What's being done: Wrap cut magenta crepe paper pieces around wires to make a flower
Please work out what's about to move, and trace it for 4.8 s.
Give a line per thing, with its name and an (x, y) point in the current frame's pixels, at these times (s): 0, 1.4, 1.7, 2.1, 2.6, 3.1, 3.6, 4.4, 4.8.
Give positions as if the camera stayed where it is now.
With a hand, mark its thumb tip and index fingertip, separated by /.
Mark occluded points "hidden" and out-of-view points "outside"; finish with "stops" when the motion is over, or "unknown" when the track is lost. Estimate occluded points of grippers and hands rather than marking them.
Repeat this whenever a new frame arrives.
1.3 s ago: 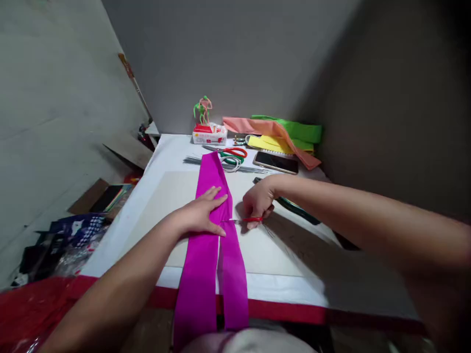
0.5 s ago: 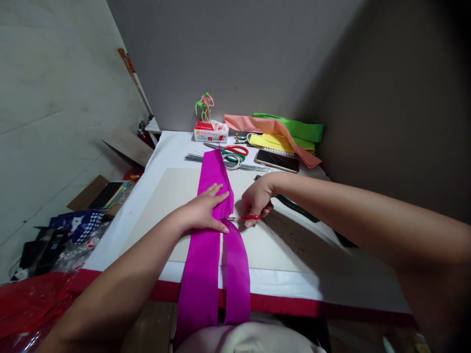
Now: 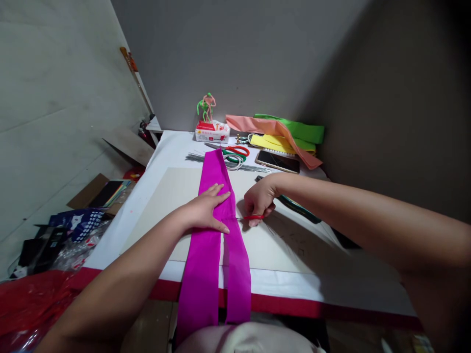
small red-handled scissors: (247, 218) (231, 268) (231, 268) (229, 269) (229, 262) (235, 247) (250, 205) (227, 235) (235, 235)
long magenta crepe paper sheet: (205, 242) (202, 240) (202, 240) (204, 239) (209, 232) (211, 232) (217, 237) stops
folded magenta crepe paper strip: (238, 269) (240, 286) (240, 285) (240, 286) (248, 283) (250, 274) (243, 244) (214, 189) (233, 218)
right hand: (249, 234)/(261, 223) (239, 274)/(228, 250) (239, 275)/(227, 250) (238, 277)/(227, 250) (239, 262)/(234, 248) (249, 246)/(243, 239) (254, 216)/(256, 200) (242, 237)/(243, 246) (244, 215)/(249, 201)

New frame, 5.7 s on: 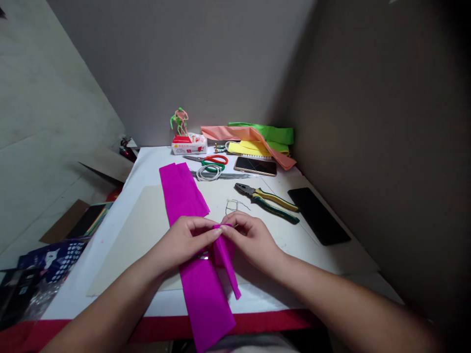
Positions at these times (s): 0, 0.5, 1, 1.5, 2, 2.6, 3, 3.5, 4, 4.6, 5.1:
folded magenta crepe paper strip: (226, 256) (227, 250) (227, 225) (207, 249) (215, 248) (213, 243) (212, 240) (194, 225) (215, 272) (220, 264) (222, 264)
left hand: (223, 232)/(225, 236) (222, 231)/(221, 231) (217, 222)/(216, 239) (220, 232)/(214, 245) (226, 244)/(224, 253) (223, 236)/(224, 239) (220, 233)/(219, 230) (200, 208)/(197, 203) (223, 227)/(223, 234) (222, 235)/(221, 227) (220, 235)/(213, 239)
right hand: (220, 227)/(224, 234) (222, 225)/(225, 232) (231, 214)/(231, 215) (210, 292)/(210, 253) (221, 228)/(223, 231) (218, 236)/(220, 230) (219, 230)/(220, 224) (232, 248)/(227, 249) (216, 236)/(219, 227) (217, 237)/(223, 234) (219, 233)/(225, 233)

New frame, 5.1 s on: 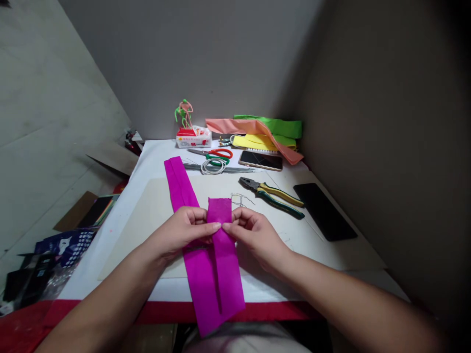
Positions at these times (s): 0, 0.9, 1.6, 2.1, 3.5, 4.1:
folded magenta crepe paper strip: (225, 255) (235, 253) (214, 242) (212, 212) (215, 209) (219, 216)
left hand: (224, 226)/(217, 230) (231, 231)/(222, 244) (221, 219)/(218, 230) (224, 222)/(222, 231) (231, 220)/(230, 244) (230, 220)/(224, 248)
right hand: (223, 225)/(229, 225) (228, 217)/(224, 214) (238, 227)/(234, 198) (223, 240)/(215, 240) (224, 219)/(232, 227) (226, 219)/(231, 209)

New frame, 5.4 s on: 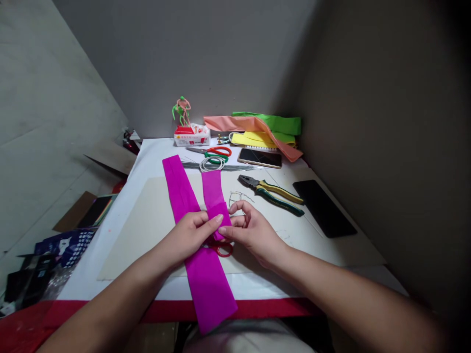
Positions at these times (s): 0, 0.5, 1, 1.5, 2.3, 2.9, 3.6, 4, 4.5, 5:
small red-handled scissors: (216, 246) (216, 246) (216, 246) (216, 246) (216, 246) (216, 246) (216, 246) (215, 243) (227, 255) (216, 238)
folded magenta crepe paper strip: (216, 208) (216, 205) (214, 203) (209, 199) (229, 211) (234, 206) (219, 205) (208, 200) (201, 196) (199, 190)
left hand: (226, 216)/(216, 236) (224, 213)/(220, 237) (223, 211)/(220, 236) (219, 209)/(222, 231) (233, 222)/(235, 238) (231, 221)/(237, 232) (218, 211)/(227, 223) (213, 205)/(214, 220) (203, 200)/(201, 213) (196, 198)/(202, 207)
right hand: (220, 230)/(234, 214) (219, 232)/(234, 217) (218, 232)/(229, 217) (225, 217)/(226, 219) (227, 216)/(231, 217) (230, 211)/(233, 213) (228, 213)/(227, 212) (223, 240)/(224, 244) (236, 235)/(235, 241) (218, 250)/(227, 253)

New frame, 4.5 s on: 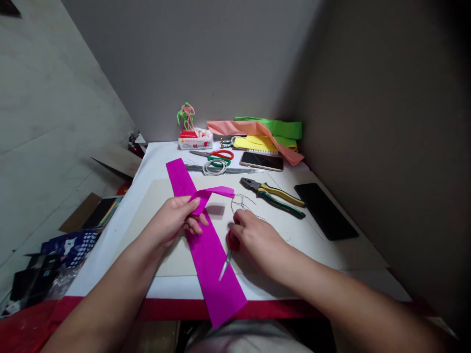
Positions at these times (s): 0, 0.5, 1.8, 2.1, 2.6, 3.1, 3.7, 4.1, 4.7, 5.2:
small red-handled scissors: (229, 255) (218, 237) (218, 230) (219, 229) (219, 228) (219, 226) stops
folded magenta crepe paper strip: (205, 197) (203, 192) (200, 196) (202, 200) (203, 205) (202, 205) (204, 208) (204, 208) (205, 211) (205, 215)
left hand: (206, 201)/(204, 213) (200, 199)/(205, 208) (199, 199)/(203, 216) (202, 202)/(207, 220) (202, 206)/(209, 222) (203, 206)/(209, 221) (205, 209)/(211, 225) (206, 209)/(212, 226) (209, 212)/(213, 228) (211, 214)/(215, 229)
right hand: (238, 236)/(237, 242) (220, 249)/(229, 253) (215, 244)/(236, 250) (216, 243)/(235, 249) (216, 239)/(235, 248) (215, 240)/(234, 249) (216, 239)/(233, 247) (215, 238)/(232, 248) (216, 235)/(233, 246) (218, 234)/(236, 246)

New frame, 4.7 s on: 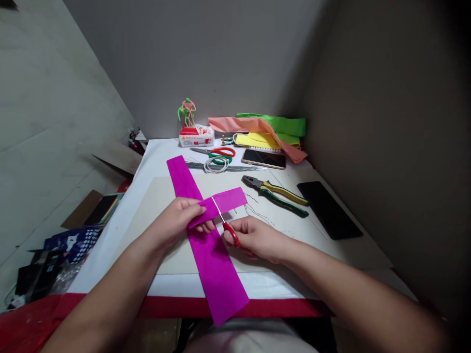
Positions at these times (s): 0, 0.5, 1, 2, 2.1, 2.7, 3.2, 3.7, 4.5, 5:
small red-handled scissors: (224, 224) (225, 224) (226, 225) (226, 217) (225, 218) (226, 211) (224, 211) (211, 217) (213, 238) (230, 195)
folded magenta crepe paper strip: (207, 210) (207, 213) (206, 216) (197, 202) (195, 199) (187, 185) (189, 186) (189, 185) (200, 194) (210, 201)
small magenta crepe paper offcut: hidden hidden (210, 207) (210, 207) (210, 207) (210, 207) (210, 207) (208, 206) (217, 228) (211, 284)
left hand: (211, 210)/(216, 227) (213, 212)/(217, 227) (214, 214)/(218, 229) (202, 199)/(207, 211) (199, 197)/(202, 208) (189, 188)/(193, 194) (193, 189)/(195, 194) (192, 188)/(194, 192) (205, 195)/(205, 200) (215, 202)/(215, 208)
right hand: (219, 234)/(236, 245) (221, 233)/(239, 245) (220, 230)/(231, 247) (231, 227)/(233, 229) (230, 228)/(234, 229) (230, 220)/(229, 223) (229, 220)/(231, 223) (217, 228)/(214, 222) (220, 249)/(220, 249) (233, 205)/(232, 200)

